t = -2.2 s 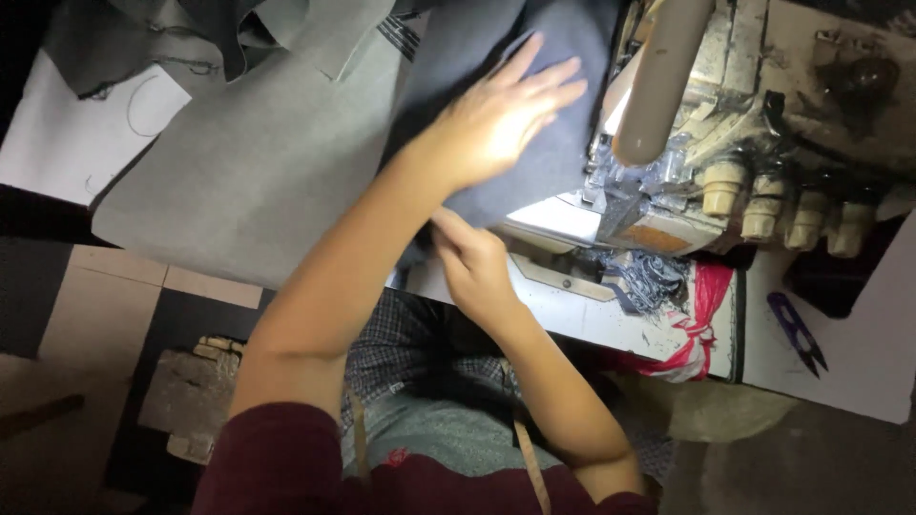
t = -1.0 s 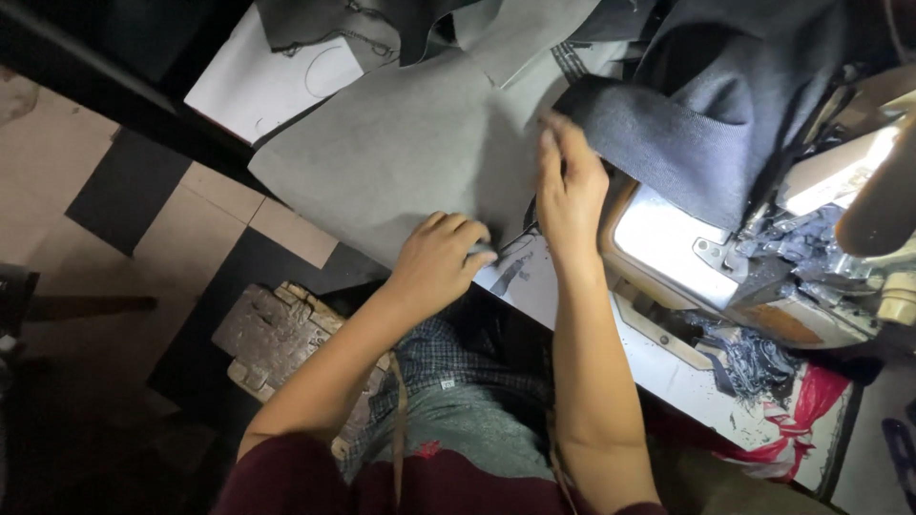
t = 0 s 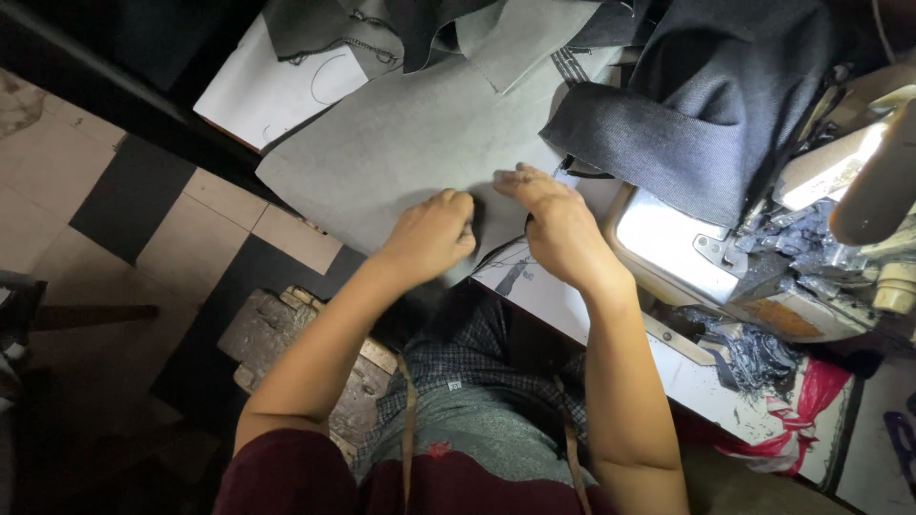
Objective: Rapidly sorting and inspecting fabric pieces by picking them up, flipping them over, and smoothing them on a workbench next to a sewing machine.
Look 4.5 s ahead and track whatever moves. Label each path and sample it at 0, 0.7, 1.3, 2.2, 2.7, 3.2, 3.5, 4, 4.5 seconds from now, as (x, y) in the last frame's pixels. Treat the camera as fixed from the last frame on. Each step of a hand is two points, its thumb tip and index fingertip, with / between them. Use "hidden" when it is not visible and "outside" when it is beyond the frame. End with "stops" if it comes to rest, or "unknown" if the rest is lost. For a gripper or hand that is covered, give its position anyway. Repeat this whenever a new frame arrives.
dark denim fabric piece: (694, 107) (694, 107) (694, 107) (694, 107) (694, 107) hidden hidden hidden (577, 306)
dark denim fabric piece: (408, 157) (466, 247) (626, 308) (659, 251) (662, 229) (677, 181) (696, 162) (711, 137) (707, 138)
left hand: (466, 238)/(462, 224) (430, 257)/(464, 231) (728, 243)/(719, 226) (712, 302)/(719, 244) (698, 300)/(721, 226) (735, 202)/(763, 150) (764, 150)/(783, 118) (755, 58)/(733, 41) (575, 358)/(591, 327)
right hand: (545, 219)/(492, 187) (570, 266)/(539, 245) (691, 319)/(713, 305) (701, 338)/(696, 318) (711, 331)/(707, 312) (710, 300)/(730, 281) (708, 277)/(722, 258) (708, 308)/(714, 287) (686, 298)/(674, 285)

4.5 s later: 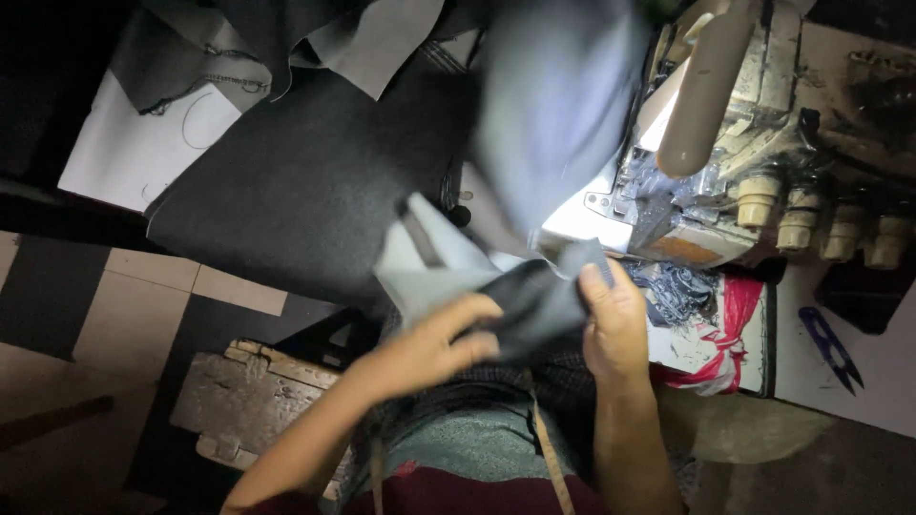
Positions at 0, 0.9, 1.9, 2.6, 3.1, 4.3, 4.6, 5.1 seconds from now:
dark denim fabric piece: (494, 293) (570, 297) outside hidden hidden hidden hidden hidden
dark denim fabric piece: (551, 107) (463, 186) outside (374, 45) stops
dark denim fabric piece: (308, 179) (308, 179) (308, 179) (292, 188) (372, 230) (505, 235) (505, 233) (514, 211)
left hand: (495, 347)/(506, 312) (500, 257)/(496, 193) outside (429, 130)/(429, 120) (502, 194)/(499, 181) (551, 253)/(579, 244) (571, 276)/(581, 242) (578, 274)/(586, 235)
right hand: (586, 262)/(575, 251) (673, 252)/(653, 244) (635, 271)/(627, 256) (601, 285)/(597, 274) (454, 279)/(484, 216) (600, 321)/(587, 301) (594, 320)/(582, 301) (581, 317)/(571, 301)

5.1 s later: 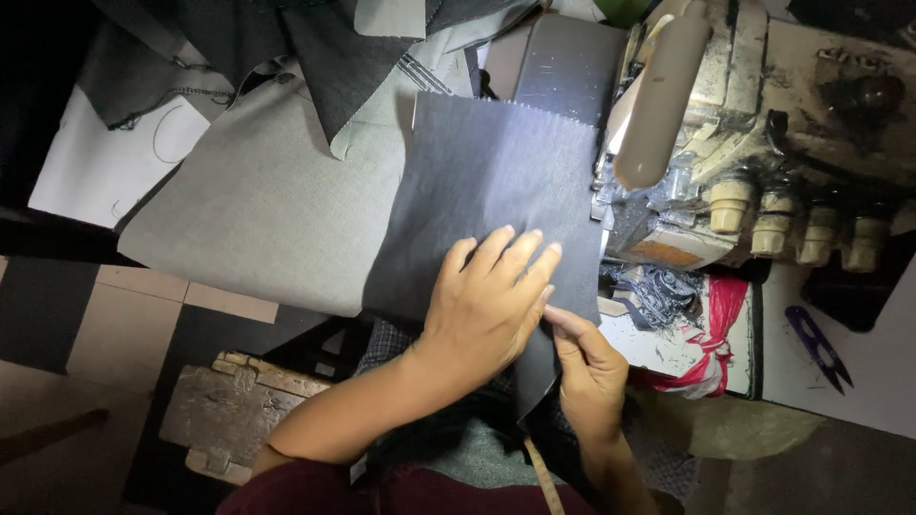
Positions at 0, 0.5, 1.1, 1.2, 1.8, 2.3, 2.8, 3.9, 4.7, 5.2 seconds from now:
dark denim fabric piece: (487, 222) (486, 185) (483, 153) (491, 147) (517, 78) (520, 81) (520, 81) (520, 81) (520, 81) (514, 153)
dark denim fabric piece: (265, 200) (265, 200) (265, 200) (265, 200) (265, 200) (246, 195) (291, 247) (514, 263) (497, 188) (502, 142)
left hand: (548, 287)/(555, 247) (567, 256)/(562, 184) (578, 173)/(583, 109) (580, 154)/(593, 100) (365, 260)/(361, 230) (356, 257)/(349, 239) (287, 323)/(264, 294) (573, 167)/(564, 154) (566, 192)/(567, 119) (564, 119)/(582, 66)
right hand: (558, 328)/(548, 312) (537, 298)/(529, 281) (484, 270)/(466, 251) (457, 273)/(441, 248) (415, 95)/(439, 37) (401, 225)/(366, 206) (348, 266)/(294, 260) (614, 274)/(610, 258) (577, 275)/(579, 250) (570, 257)/(578, 239)

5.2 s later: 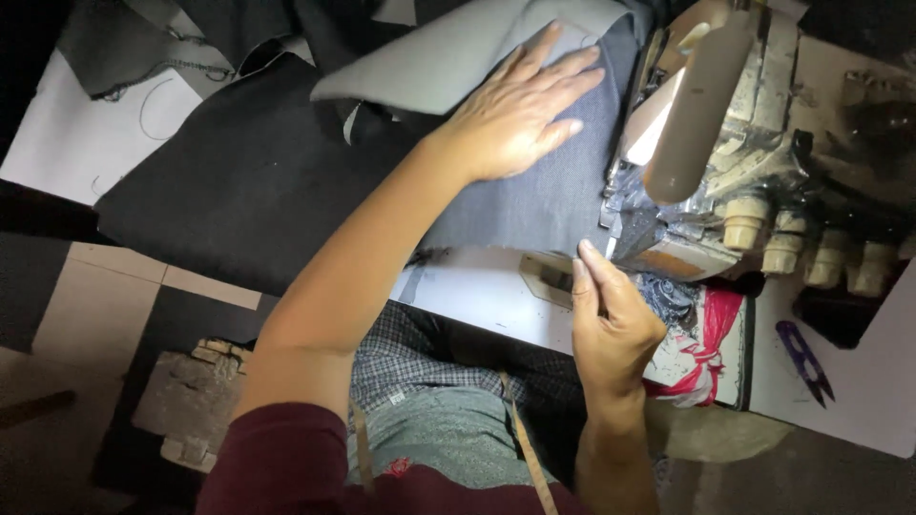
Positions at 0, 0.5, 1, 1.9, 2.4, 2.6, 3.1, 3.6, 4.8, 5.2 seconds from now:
dark denim fabric piece: (529, 156) (519, 227) (509, 296) outside hidden hidden hidden hidden hidden hidden
dark denim fabric piece: (515, 143) (535, 136) (463, 128) outside (356, 31) stops
dark denim fabric piece: (243, 186) (243, 186) (243, 186) (243, 186) (226, 196) (218, 207) (325, 253) (492, 305) (499, 242) (483, 188)
left hand: (578, 124)/(599, 70) (507, 87)/(497, 65) (493, 373)/(489, 357) outside (409, 137)/(384, 108) (383, 135)/(384, 140) (466, 204)/(462, 188) (543, 284)/(572, 240) (565, 280)/(555, 219) (572, 209)/(578, 140)
right hand: (578, 265)/(588, 248) (563, 292)/(557, 279) (630, 265)/(616, 273) (633, 295)/(610, 281) (601, 290)/(584, 286) (592, 294)/(574, 289) (436, 282)/(463, 212) (547, 351)/(567, 302) (541, 335)/(535, 317) (504, 296)/(496, 277)

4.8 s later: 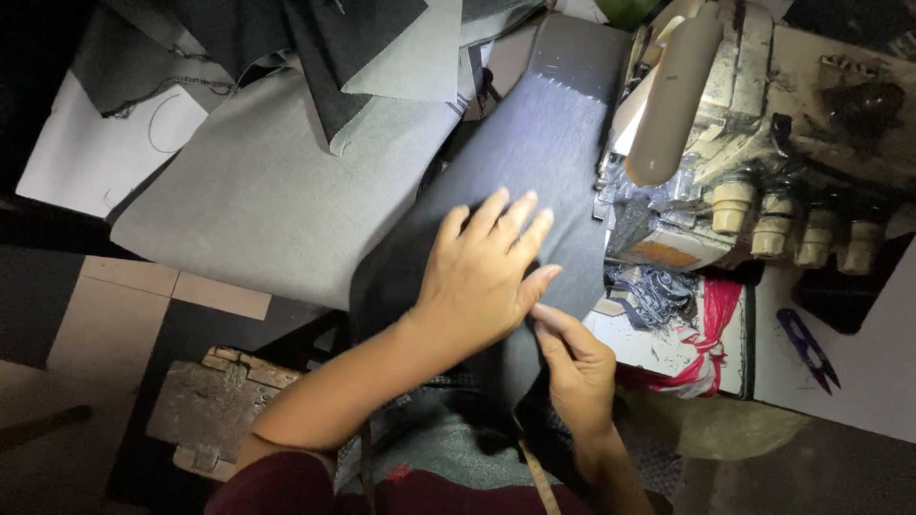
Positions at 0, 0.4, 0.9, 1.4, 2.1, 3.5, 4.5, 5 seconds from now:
dark denim fabric piece: (494, 236) (476, 184) (542, 92) (521, 61) (532, 77) (532, 77) hidden hidden
dark denim fabric piece: (258, 193) (258, 193) (258, 193) (259, 190) (262, 220) (509, 243) (516, 151) hidden
left hand: (558, 270)/(547, 212) (564, 202)/(567, 136) (492, 63)/(512, 5) (343, 259)/(345, 257) (321, 277)/(247, 258) (540, 194)/(584, 178) (568, 115)/(592, 74) unknown
right hand: (539, 327)/(533, 309) (501, 290)/(493, 271) (427, 128)/(438, 99) (397, 80)/(400, 52) (290, 241)/(255, 228) (605, 287)/(599, 266) (567, 261)/(578, 234) (542, 279)/(541, 254)

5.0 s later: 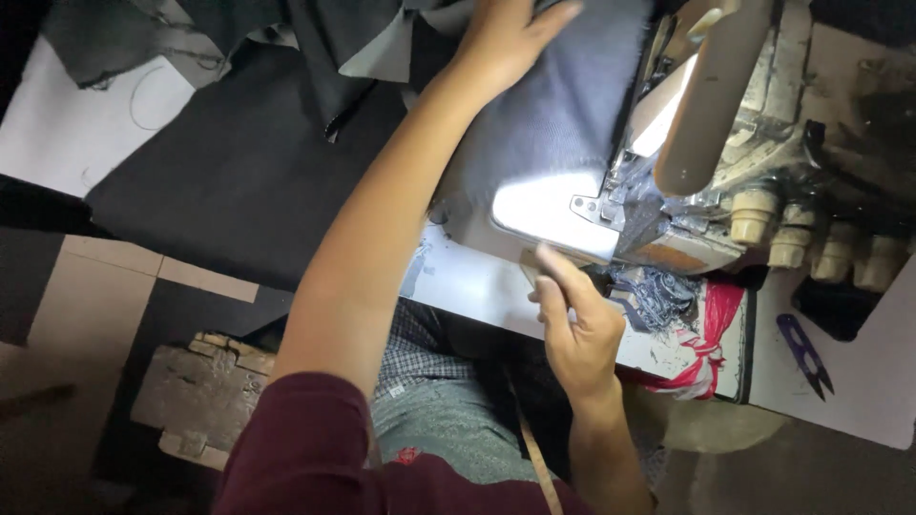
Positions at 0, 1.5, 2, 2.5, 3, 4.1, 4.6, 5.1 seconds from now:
dark denim fabric piece: hidden outside (364, 11) stops
dark denim fabric piece: (236, 172) (236, 172) (227, 183) (223, 198) (266, 231) (505, 251) (510, 234) (506, 212)
right hand: (547, 278)/(547, 252) (608, 287)/(579, 278) (597, 291)/(578, 283) (519, 312)/(504, 306) (401, 310)/(430, 217) (583, 326)/(576, 304) (572, 328)/(565, 313) (557, 327)/(548, 307)

